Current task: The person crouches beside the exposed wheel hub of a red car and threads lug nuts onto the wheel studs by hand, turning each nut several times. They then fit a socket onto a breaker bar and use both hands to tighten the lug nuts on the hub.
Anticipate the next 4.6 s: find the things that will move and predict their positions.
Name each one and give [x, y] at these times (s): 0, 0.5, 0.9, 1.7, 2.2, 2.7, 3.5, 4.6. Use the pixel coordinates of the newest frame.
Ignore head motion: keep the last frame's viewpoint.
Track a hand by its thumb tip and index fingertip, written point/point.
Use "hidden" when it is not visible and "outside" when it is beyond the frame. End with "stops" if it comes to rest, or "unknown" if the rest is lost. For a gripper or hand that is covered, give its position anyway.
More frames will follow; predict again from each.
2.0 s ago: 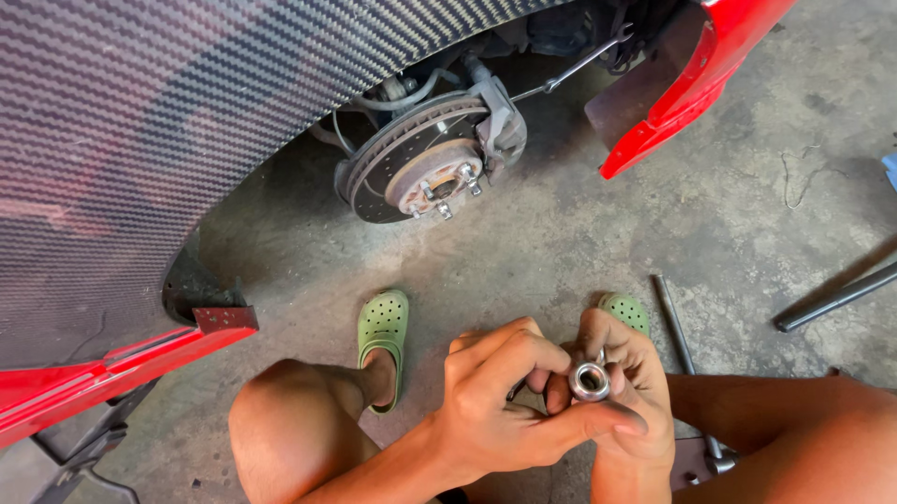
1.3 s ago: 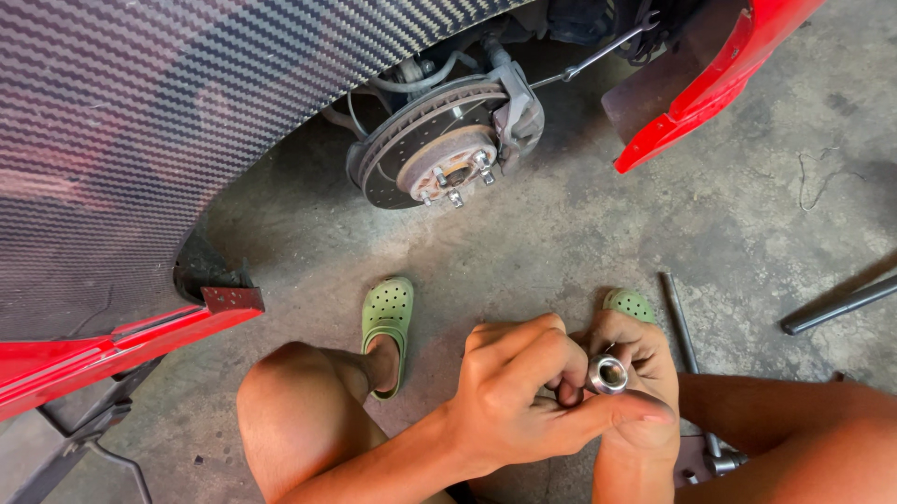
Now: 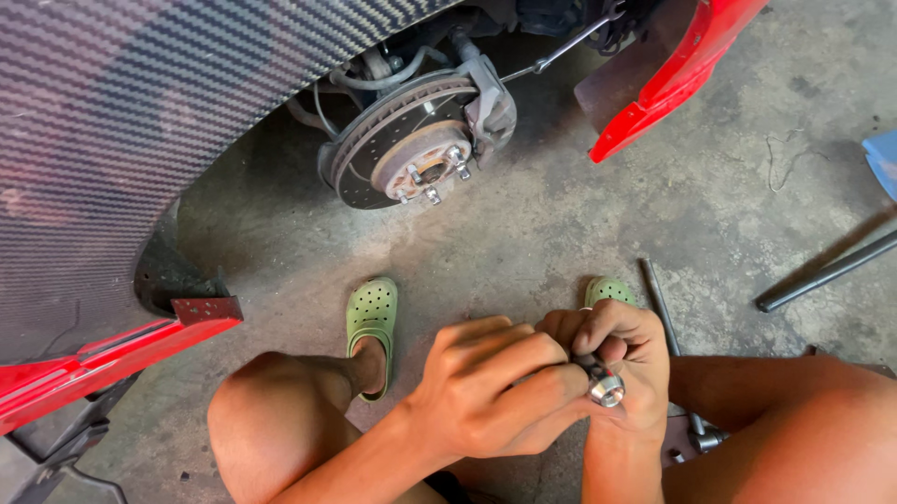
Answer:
chrome lug nut: [604, 388] [591, 366] [587, 367] [580, 366] [583, 362] [586, 353] [584, 346] [438, 194]
left hand: [595, 399]/[573, 379] [567, 387]/[576, 383] [561, 395]/[580, 384] [568, 395]/[562, 380] [563, 390]/[548, 370] [562, 368]/[555, 354] [520, 330]/[518, 327] [503, 391]/[508, 388]
right hand: [603, 372]/[587, 354] [627, 343]/[591, 332] [621, 346]/[588, 342] [611, 370]/[587, 342] [615, 364]/[590, 336] [619, 360]/[595, 330] [616, 348]/[588, 326] [436, 200]/[447, 193]

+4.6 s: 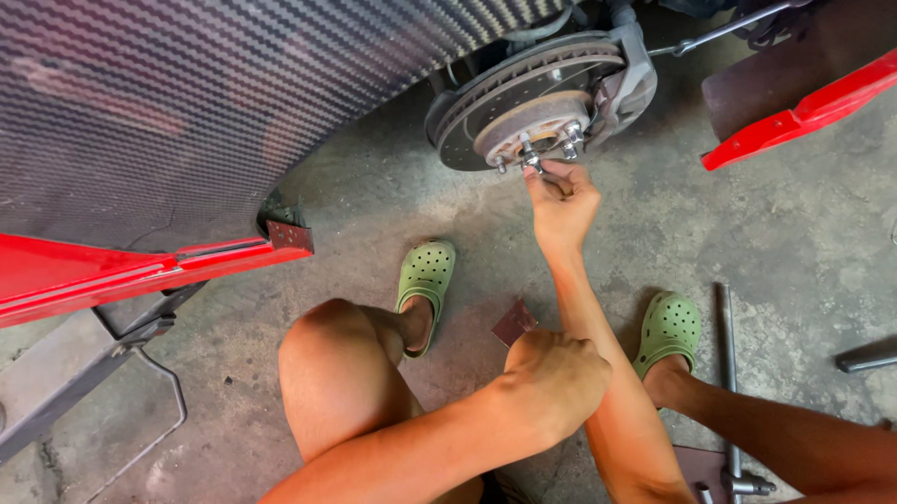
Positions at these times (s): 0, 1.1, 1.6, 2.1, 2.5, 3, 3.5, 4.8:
chrome lug nut: [534, 167] [539, 157] [542, 153] [542, 156] [542, 157] [539, 156] [540, 156] [542, 146]
left hand: [567, 386]/[570, 384] [576, 396]/[583, 385] [579, 397]/[587, 380] [583, 392]/[590, 381] [591, 389]/[595, 368] [599, 380]/[601, 376] [592, 382]/[598, 375] [596, 377]/[604, 360]
right hand: [530, 173]/[543, 167] [528, 164]/[543, 155] [535, 151]/[545, 147] [548, 140]/[527, 148] [552, 136]/[527, 158] [545, 133]/[531, 153] [546, 133]/[535, 152] [543, 118]/[524, 143]

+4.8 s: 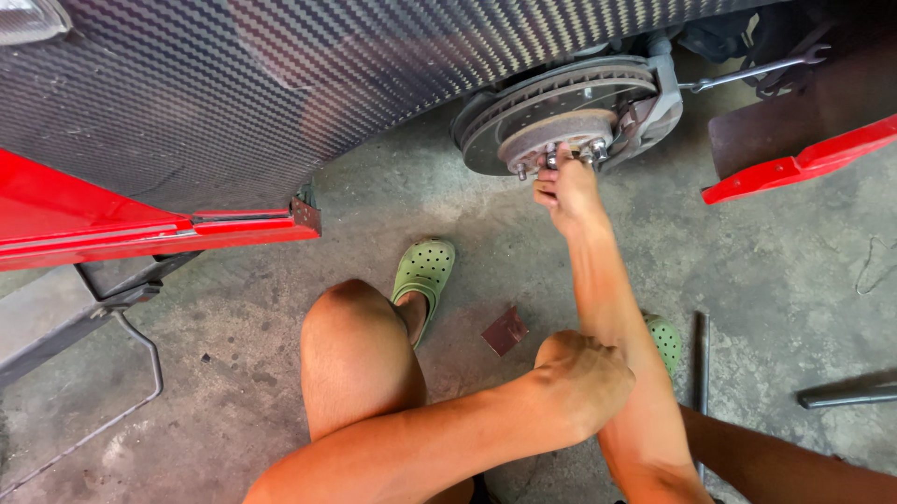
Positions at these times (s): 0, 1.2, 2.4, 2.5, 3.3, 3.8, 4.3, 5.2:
chrome lug nut: [552, 160] hidden [553, 164] [557, 164] [547, 166] [547, 177] [547, 177] [526, 164]
left hand: [589, 385]/[597, 369] [565, 396]/[568, 394] [563, 388]/[566, 381] [557, 394]/[565, 381] [561, 387]/[566, 382] [554, 370]/[551, 364] [548, 328]/[555, 293] [530, 125]/[543, 152]
right hand: [560, 132]/[540, 153] [518, 162]/[542, 156] [566, 147]/[532, 169] [547, 153]/[543, 172] [561, 141]/[541, 171] [530, 267]/[525, 286] [563, 248]/[529, 262] [813, 244]/[835, 283]

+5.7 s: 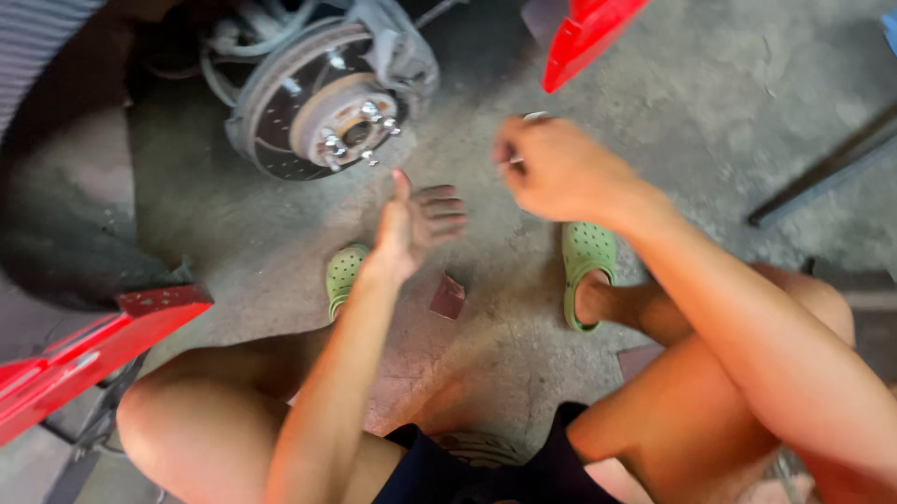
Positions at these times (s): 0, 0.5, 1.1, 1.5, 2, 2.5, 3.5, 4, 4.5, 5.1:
chrome lug nut: [369, 157] [369, 157] [369, 157] [369, 157] [369, 157] [369, 157] [361, 141] stops
dark socket extension bar: hidden [730, 407] [675, 391] [662, 348] [585, 113] [362, 182] stops
left hand: [391, 169]/[447, 188] [389, 173]/[403, 175] [369, 261]/[379, 266] [426, 279]/[432, 283] [444, 180]/[469, 185] [367, 152]/[391, 156] [381, 138]/[378, 154] [364, 139]/[381, 152] [375, 137]/[382, 147] [383, 136]/[385, 150]

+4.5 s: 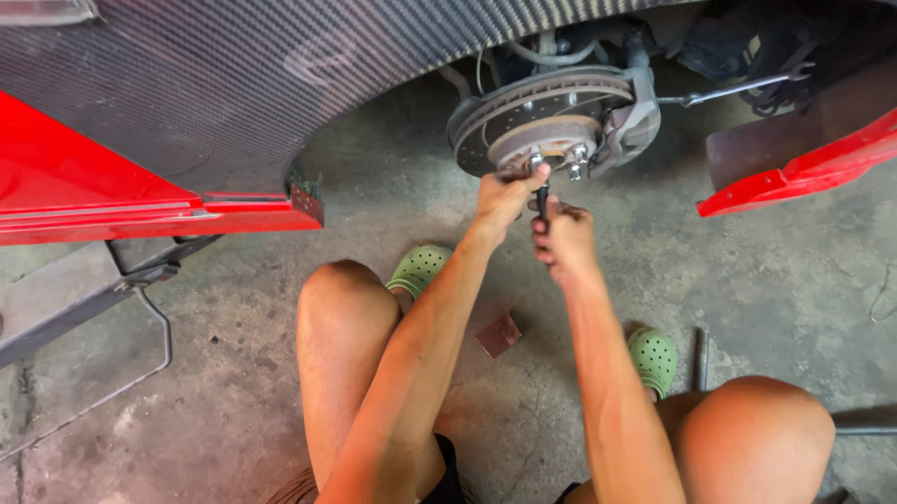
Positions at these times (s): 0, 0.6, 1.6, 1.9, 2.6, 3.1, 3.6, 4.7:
right hand: [549, 197]/[537, 209] [550, 196]/[542, 207] [552, 206]/[546, 220] [539, 215]/[547, 208] [547, 203]/[547, 209] [543, 213]/[540, 212] [549, 200]/[542, 211] [553, 203]/[546, 214]

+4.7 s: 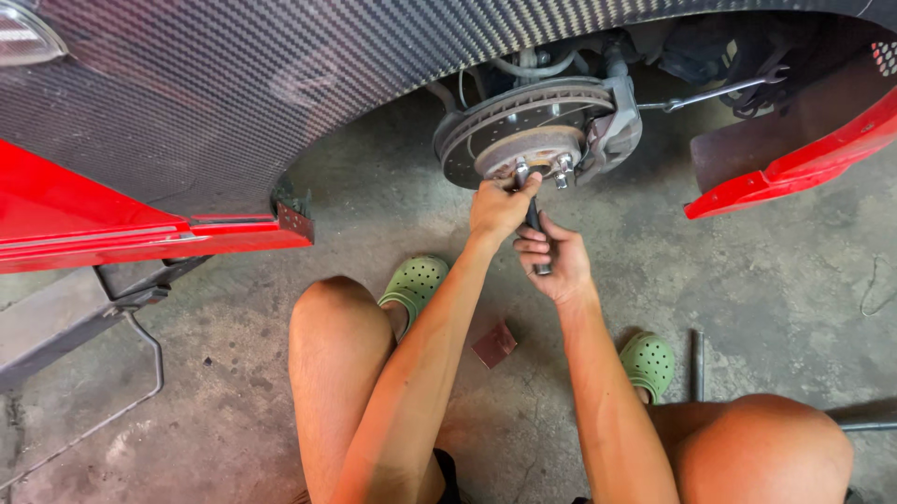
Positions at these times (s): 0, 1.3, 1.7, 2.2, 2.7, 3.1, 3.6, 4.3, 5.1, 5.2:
dark socket extension bar: [534, 220] [540, 213] [531, 232] [527, 211] [530, 205] [525, 215] [524, 203] [532, 213] stops
left hand: [538, 176]/[529, 184] [541, 175]/[545, 180] [536, 170]/[535, 179] [533, 169]/[526, 176] [522, 170]/[528, 182] [529, 167]/[529, 175] [515, 170]/[531, 182] [530, 172]/[527, 180] [540, 176]/[541, 182] [536, 176]/[536, 187]
right hand: [542, 211]/[536, 222] [548, 211]/[532, 229] [536, 214]/[523, 233] [532, 215]/[520, 230] [536, 223]/[521, 238] [537, 216]/[523, 224] [526, 212]/[524, 234] [525, 218]/[520, 236] [546, 220]/[534, 241] [542, 219]/[537, 245]

